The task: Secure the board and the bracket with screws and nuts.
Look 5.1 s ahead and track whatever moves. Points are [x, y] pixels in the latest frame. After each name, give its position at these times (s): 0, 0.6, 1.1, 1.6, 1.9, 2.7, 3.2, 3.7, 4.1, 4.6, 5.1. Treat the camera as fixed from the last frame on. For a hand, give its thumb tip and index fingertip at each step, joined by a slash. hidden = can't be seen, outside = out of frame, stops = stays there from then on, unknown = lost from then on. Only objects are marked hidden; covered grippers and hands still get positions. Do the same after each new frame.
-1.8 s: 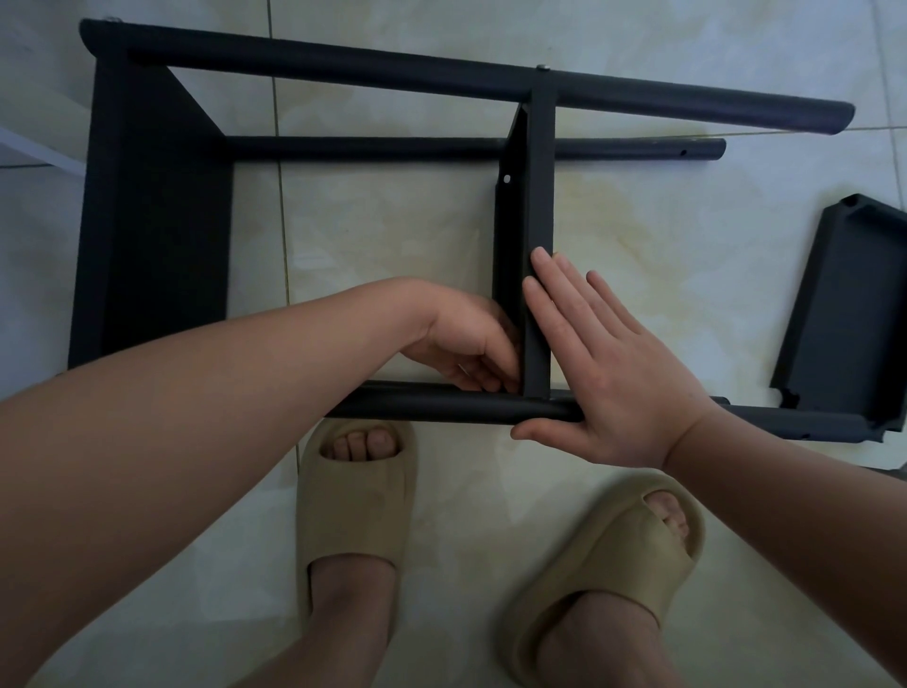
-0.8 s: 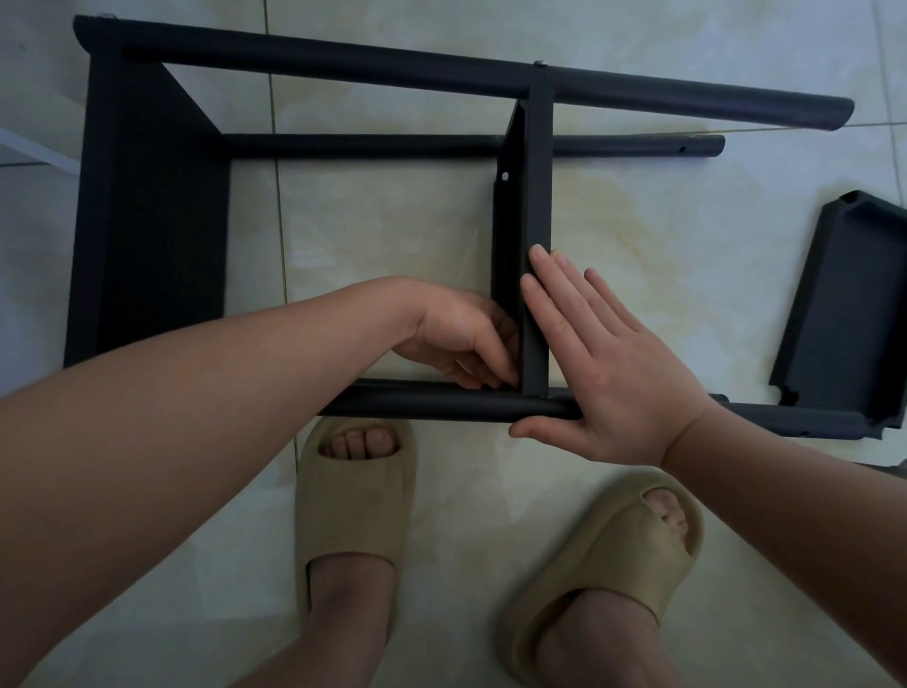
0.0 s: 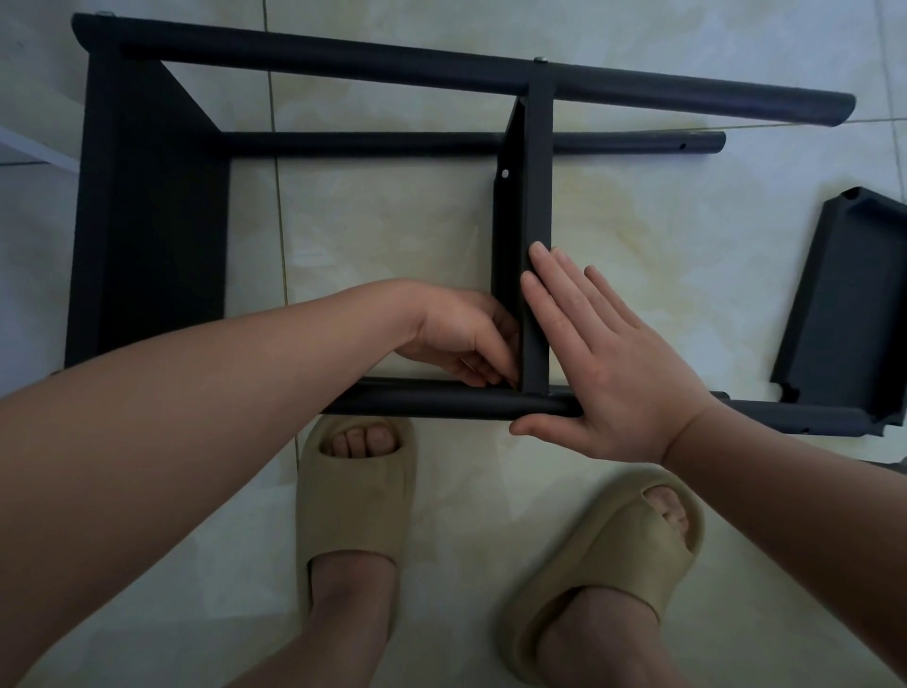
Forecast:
black metal shelf rack: [524, 234] [516, 237] [526, 232] [569, 289] [561, 223] [556, 192] [556, 188] [560, 176] [564, 193] [553, 198] [554, 205]
left hand: [508, 383]/[522, 380] [494, 415]/[468, 420] [477, 361]/[479, 351] [551, 224]/[598, 199] [472, 63]/[543, 26] [662, 178]/[585, 243] [673, 223]/[630, 227] [667, 230]/[615, 224] [675, 263]/[609, 257] [628, 222]/[605, 268] outside
right hand: [506, 410]/[534, 272] [508, 427]/[525, 268] [635, 428]/[628, 281] [791, 352]/[903, 103] [740, 142]/outside [755, 341]/[722, 274] [764, 319]/[729, 305] [730, 333]/[742, 361] [745, 323]/[724, 330] [736, 317]/[729, 281] outside

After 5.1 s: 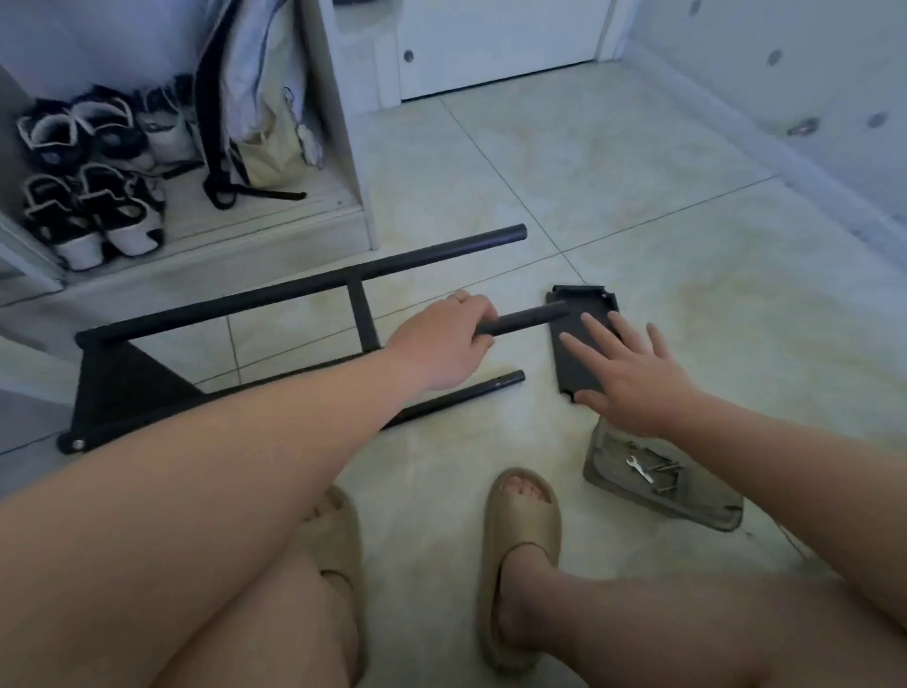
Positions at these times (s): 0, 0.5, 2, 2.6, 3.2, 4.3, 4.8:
silver screw: hidden hidden hidden [634, 408] hidden [379, 361] [379, 358]
left hand: [489, 331]/[492, 316] [617, 441]/[600, 409] [607, 456]/[601, 447] [567, 428]/[558, 419] [348, 338]/[351, 347] [376, 332]/[374, 362] [371, 336]/[370, 359]
right hand: [571, 387]/[565, 328] [673, 459]/[661, 427] [615, 456]/[609, 447] [643, 410]/[632, 411] [430, 346]/[417, 349] [394, 365]/[388, 369] [388, 359]/[386, 363]

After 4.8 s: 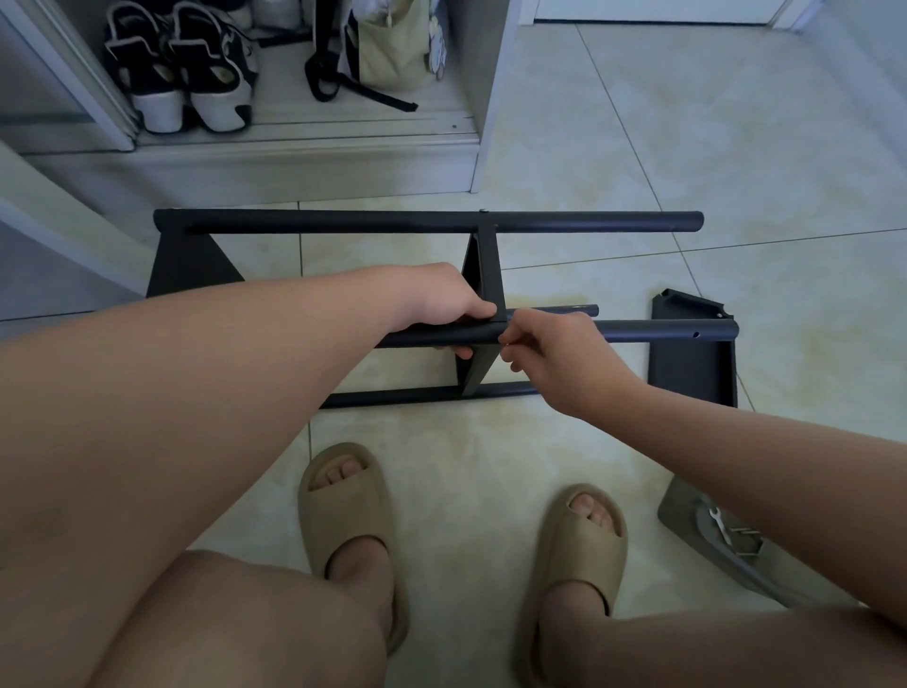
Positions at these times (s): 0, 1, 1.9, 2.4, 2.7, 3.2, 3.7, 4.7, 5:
left hand: [492, 309]/[479, 334] [497, 305]/[489, 334] [495, 305]/[486, 336] [496, 305]/[487, 338] [497, 305]/[487, 336] [496, 305]/[488, 336] [477, 337]/[487, 329] [482, 338]/[493, 328] [485, 336]/[493, 329]
right hand: [514, 345]/[508, 349] [509, 353]/[513, 353] [519, 349]/[512, 353] [511, 354]/[514, 359] [516, 355]/[519, 356] [525, 350]/[514, 360] [512, 344]/[515, 347] [510, 329]/[517, 343] [512, 327]/[532, 343]

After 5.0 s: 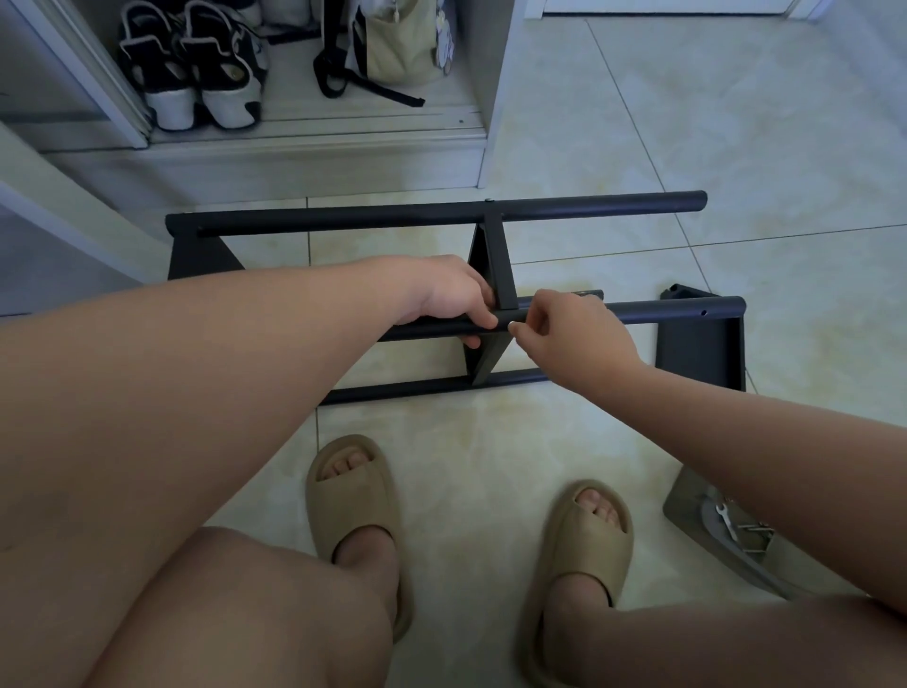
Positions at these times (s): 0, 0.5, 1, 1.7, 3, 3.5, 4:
black metal shelf rack: [490, 292] [475, 308] [475, 308] [475, 308] [475, 308] [475, 308] [489, 299]
small metal nut: hidden hidden hidden [743, 497] [758, 492] [775, 342] hidden
left hand: [489, 328]/[497, 322] [574, 307]/[570, 267] [741, 447]/[731, 416] [714, 507]/[710, 491] [710, 475]/[699, 467] [700, 315]/[715, 364] [485, 265]/[493, 286]
right hand: [516, 320]/[535, 335] [626, 383]/[624, 325] [802, 518]/[815, 464] [773, 530]/[769, 501] [763, 505]/[758, 493] [803, 370]/[788, 344] [548, 308]/[542, 279]

